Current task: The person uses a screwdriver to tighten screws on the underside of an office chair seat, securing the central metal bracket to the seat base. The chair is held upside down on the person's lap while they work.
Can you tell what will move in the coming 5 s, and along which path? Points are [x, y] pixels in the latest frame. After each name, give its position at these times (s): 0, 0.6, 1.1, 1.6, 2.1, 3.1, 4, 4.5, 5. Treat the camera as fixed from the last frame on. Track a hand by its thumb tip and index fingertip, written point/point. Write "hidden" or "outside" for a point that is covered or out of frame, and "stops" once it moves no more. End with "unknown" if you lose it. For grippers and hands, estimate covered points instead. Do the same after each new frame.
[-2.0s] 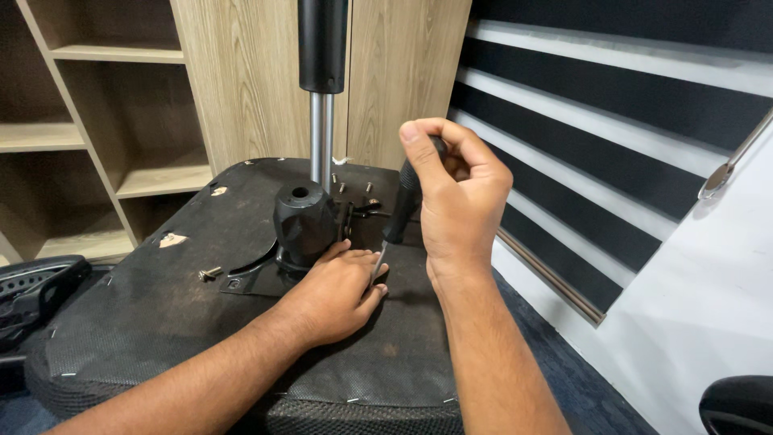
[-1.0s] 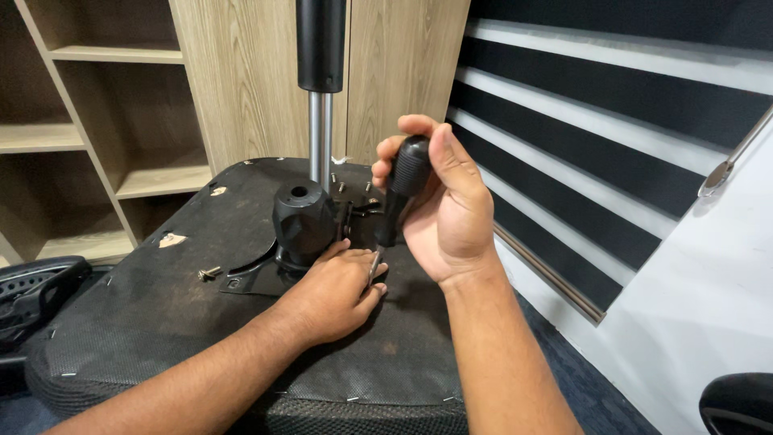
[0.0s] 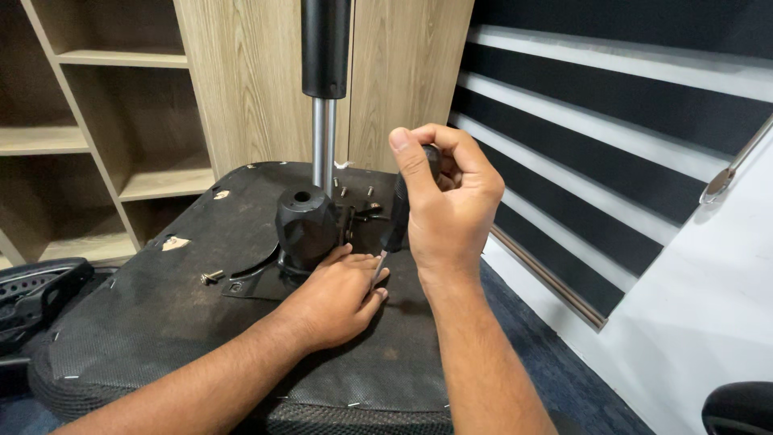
right hand: [398, 138]/[407, 145] [415, 135]/[408, 140] [449, 135]/[418, 142] [406, 134]/[391, 138] [414, 131]/[410, 139] [441, 134]/[414, 138] [416, 141]/[409, 139] [404, 135]/[402, 137] [452, 137]/[416, 144]

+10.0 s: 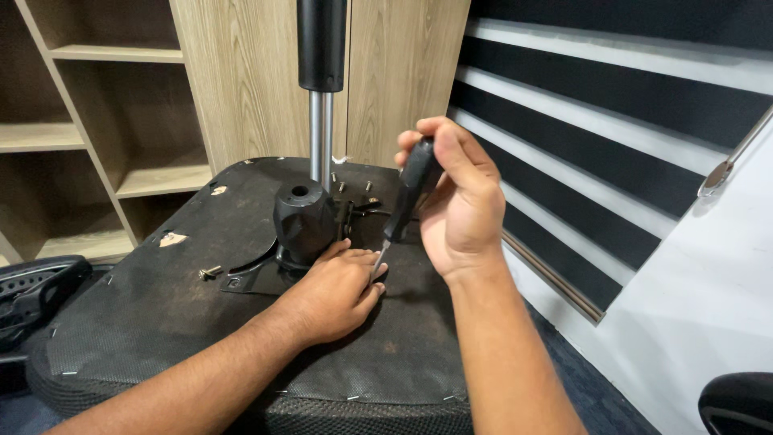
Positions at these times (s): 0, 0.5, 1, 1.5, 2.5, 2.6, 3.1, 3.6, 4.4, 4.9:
right hand: [444, 131]/[424, 132] [405, 132]/[401, 125] [427, 125]/[411, 128] [454, 125]/[421, 129] [411, 128]/[404, 130] [431, 123]/[403, 127] [416, 127]/[409, 129] [419, 119]/[405, 127] [397, 134]/[401, 132] [402, 121]/[394, 125]

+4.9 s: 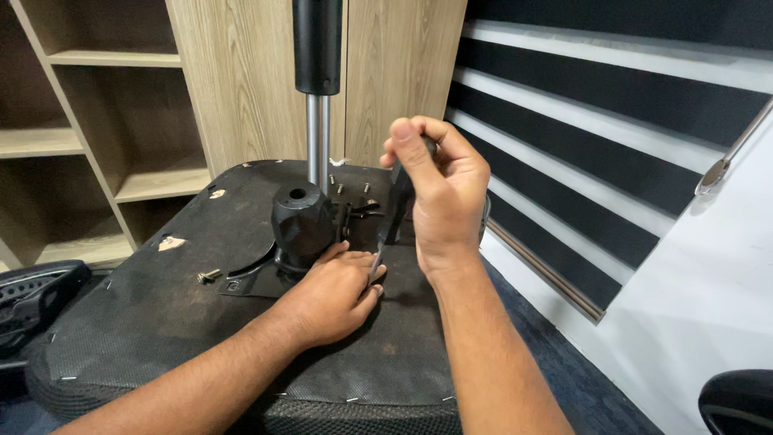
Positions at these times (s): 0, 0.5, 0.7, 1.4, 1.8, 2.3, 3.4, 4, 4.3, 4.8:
right hand: [398, 123]/[391, 127] [433, 125]/[400, 139] [405, 123]/[392, 129] [395, 130]/[389, 134] [443, 126]/[407, 125] [417, 124]/[396, 126] [407, 131]/[396, 132] [415, 130]/[399, 136] [424, 131]/[403, 142] [389, 140]/[386, 136]

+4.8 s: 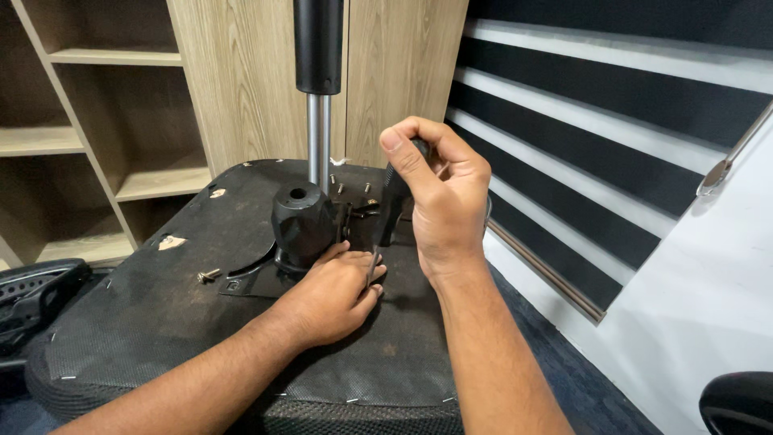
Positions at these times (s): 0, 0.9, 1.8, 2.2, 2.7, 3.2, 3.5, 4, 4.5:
right hand: [391, 139]/[388, 136] [434, 123]/[398, 129] [443, 126]/[407, 138] [447, 126]/[409, 133] [406, 129]/[396, 129] [409, 130]/[400, 131] [420, 131]/[400, 140] [401, 129]/[397, 131] [406, 128]/[399, 129]

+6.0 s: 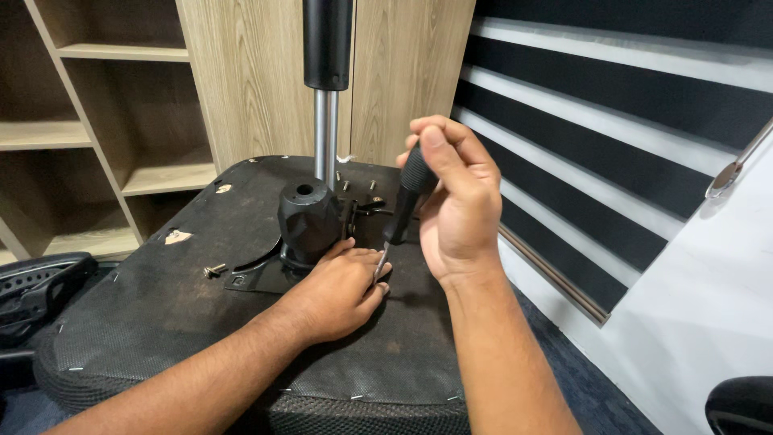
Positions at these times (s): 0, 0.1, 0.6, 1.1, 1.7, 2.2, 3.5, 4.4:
right hand: [433, 133]/[419, 129] [455, 132]/[421, 128] [405, 133]/[400, 133] [427, 127]/[407, 135] [417, 123]/[400, 133] [449, 117]/[402, 122] [453, 127]/[411, 132] [433, 126]/[406, 136]

